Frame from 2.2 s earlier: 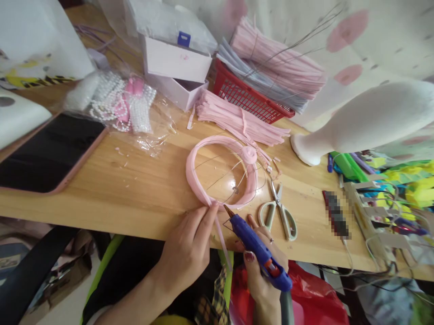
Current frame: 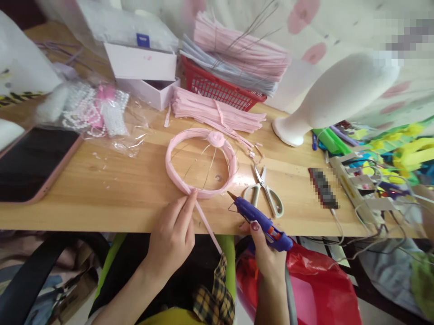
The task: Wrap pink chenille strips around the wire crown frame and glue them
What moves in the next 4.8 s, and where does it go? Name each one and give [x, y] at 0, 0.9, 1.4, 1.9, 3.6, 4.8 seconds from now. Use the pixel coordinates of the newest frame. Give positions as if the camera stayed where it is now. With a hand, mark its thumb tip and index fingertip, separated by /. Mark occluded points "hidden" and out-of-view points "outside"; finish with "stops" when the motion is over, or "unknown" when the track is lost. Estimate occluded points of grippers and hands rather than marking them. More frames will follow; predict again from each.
pink chenille-wrapped wire crown frame: [201, 162] [202, 163] [201, 163] [201, 164] [208, 167] [216, 168]
blue hot glue gun: [261, 223] [257, 219] [257, 218] [267, 218] [314, 199] [314, 199]
left hand: [184, 211]/[199, 189] [185, 211]/[201, 188] [185, 211]/[200, 189] [184, 212]/[200, 189] [232, 142]/[232, 149] [246, 127]/[245, 133]
right hand: [249, 221]/[246, 232] [246, 215]/[246, 232] [246, 215]/[244, 230] [254, 214]/[242, 222] [217, 214]/[211, 222] [245, 190]/[246, 196]

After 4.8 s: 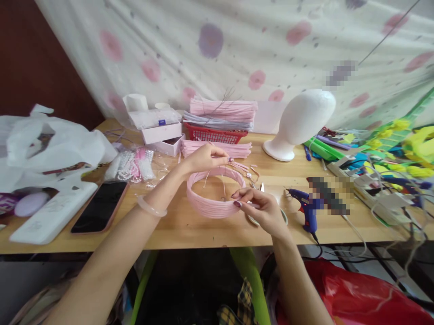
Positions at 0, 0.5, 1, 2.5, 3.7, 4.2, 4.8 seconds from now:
pink chenille-wrapped wire crown frame: [215, 190] [210, 192] [205, 214] [211, 207] [223, 200] [226, 196] [254, 175]
left hand: [230, 160]/[230, 163] [207, 225]/[205, 214] [207, 215]/[201, 213] [198, 221]/[197, 233] [190, 211]/[188, 214] [188, 213]/[180, 207] [145, 198]/[140, 196]
right hand: [236, 202]/[240, 207] [248, 202]/[251, 205] [238, 218]/[241, 221] [249, 211]/[252, 217] [251, 211]/[256, 215] [260, 208]/[263, 213] [290, 197]/[287, 204]

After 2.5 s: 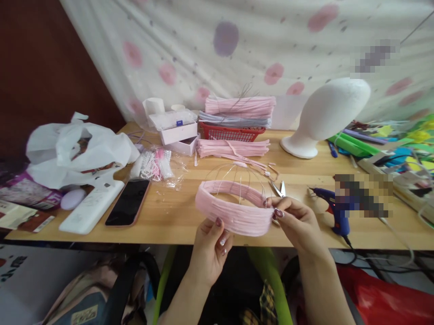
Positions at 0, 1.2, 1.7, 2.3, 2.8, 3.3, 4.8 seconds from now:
pink chenille-wrapped wire crown frame: [235, 205] [244, 198] [248, 195] [278, 173] [280, 183] [270, 200] [273, 213]
left hand: [225, 218]/[222, 230] [213, 208]/[211, 211] [213, 210]/[203, 204] [168, 195]/[164, 194] [197, 189]/[192, 184] [240, 178]/[232, 184] [227, 188]/[227, 207]
right hand: [275, 210]/[278, 217] [276, 210]/[281, 214] [287, 207]/[290, 213] [323, 196]/[318, 204] [334, 205]/[327, 214] [314, 226]/[315, 229] [324, 254]/[332, 268]

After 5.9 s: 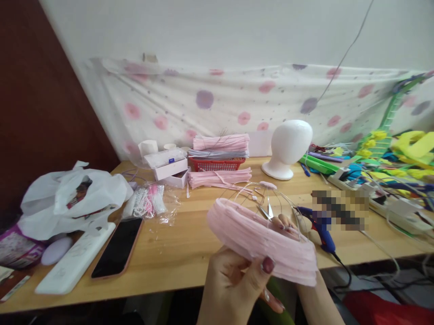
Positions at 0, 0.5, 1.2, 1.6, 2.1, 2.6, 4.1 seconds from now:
pink chenille-wrapped wire crown frame: [262, 237] [257, 232] [231, 226] [230, 228] [232, 234] [227, 236] [220, 232]
left hand: [276, 257]/[273, 286] [244, 247]/[244, 271] [229, 232]/[225, 226] [228, 236]/[224, 229] [222, 237]/[219, 223] [242, 252]/[234, 225] [241, 250]/[238, 245]
right hand: [281, 224]/[275, 225] [294, 225]/[287, 225] [271, 234]/[271, 239] [271, 235]/[271, 240] [269, 239]/[271, 244] [264, 240]/[266, 244] [245, 247]/[246, 253]

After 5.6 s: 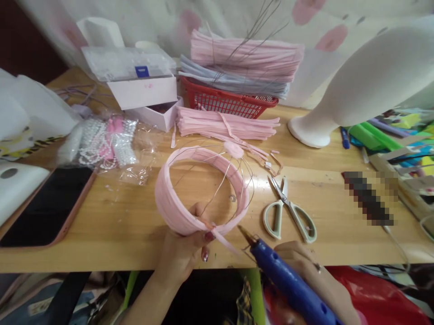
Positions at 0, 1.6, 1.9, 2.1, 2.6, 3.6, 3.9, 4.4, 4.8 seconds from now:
pink chenille-wrapped wire crown frame: [202, 190] [200, 189] [197, 187] [197, 187] [196, 186] [193, 192] [193, 193] [199, 198] [204, 217]
blue hot glue gun: hidden [355, 220] [348, 213] stops
left hand: [218, 230]/[208, 234] [205, 220]/[200, 220] [198, 214]/[193, 213] [199, 214]/[194, 214] [196, 216]/[190, 222] [192, 226]/[198, 219] [190, 223]/[200, 217] [196, 219]/[214, 205] [190, 234]/[206, 202]

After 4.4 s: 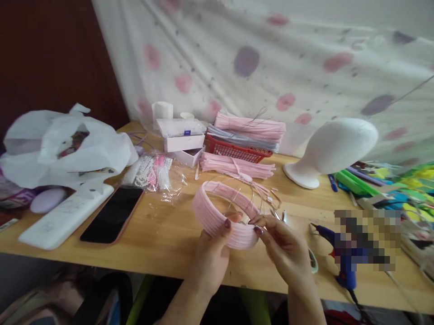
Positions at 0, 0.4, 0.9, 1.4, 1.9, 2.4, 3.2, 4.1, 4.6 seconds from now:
pink chenille-wrapped wire crown frame: [226, 213] [230, 225] [233, 228] [245, 232] [245, 246] [250, 256] [248, 254] [249, 253] [246, 252]
left hand: [231, 220]/[236, 217] [228, 228]/[230, 216] [263, 259]/[257, 245] [225, 274]/[223, 252] [234, 266]/[239, 247] [246, 280]/[245, 250] [236, 271]/[246, 255] [150, 266]/[147, 264] outside/[229, 253]
right hand: [258, 227]/[255, 231] [256, 237]/[254, 243] [262, 246]/[257, 249] [274, 247]/[268, 250] [277, 254]/[268, 256] [281, 265]/[274, 267] [281, 268]/[276, 271] [300, 275]/[287, 269] [296, 272]/[290, 272]

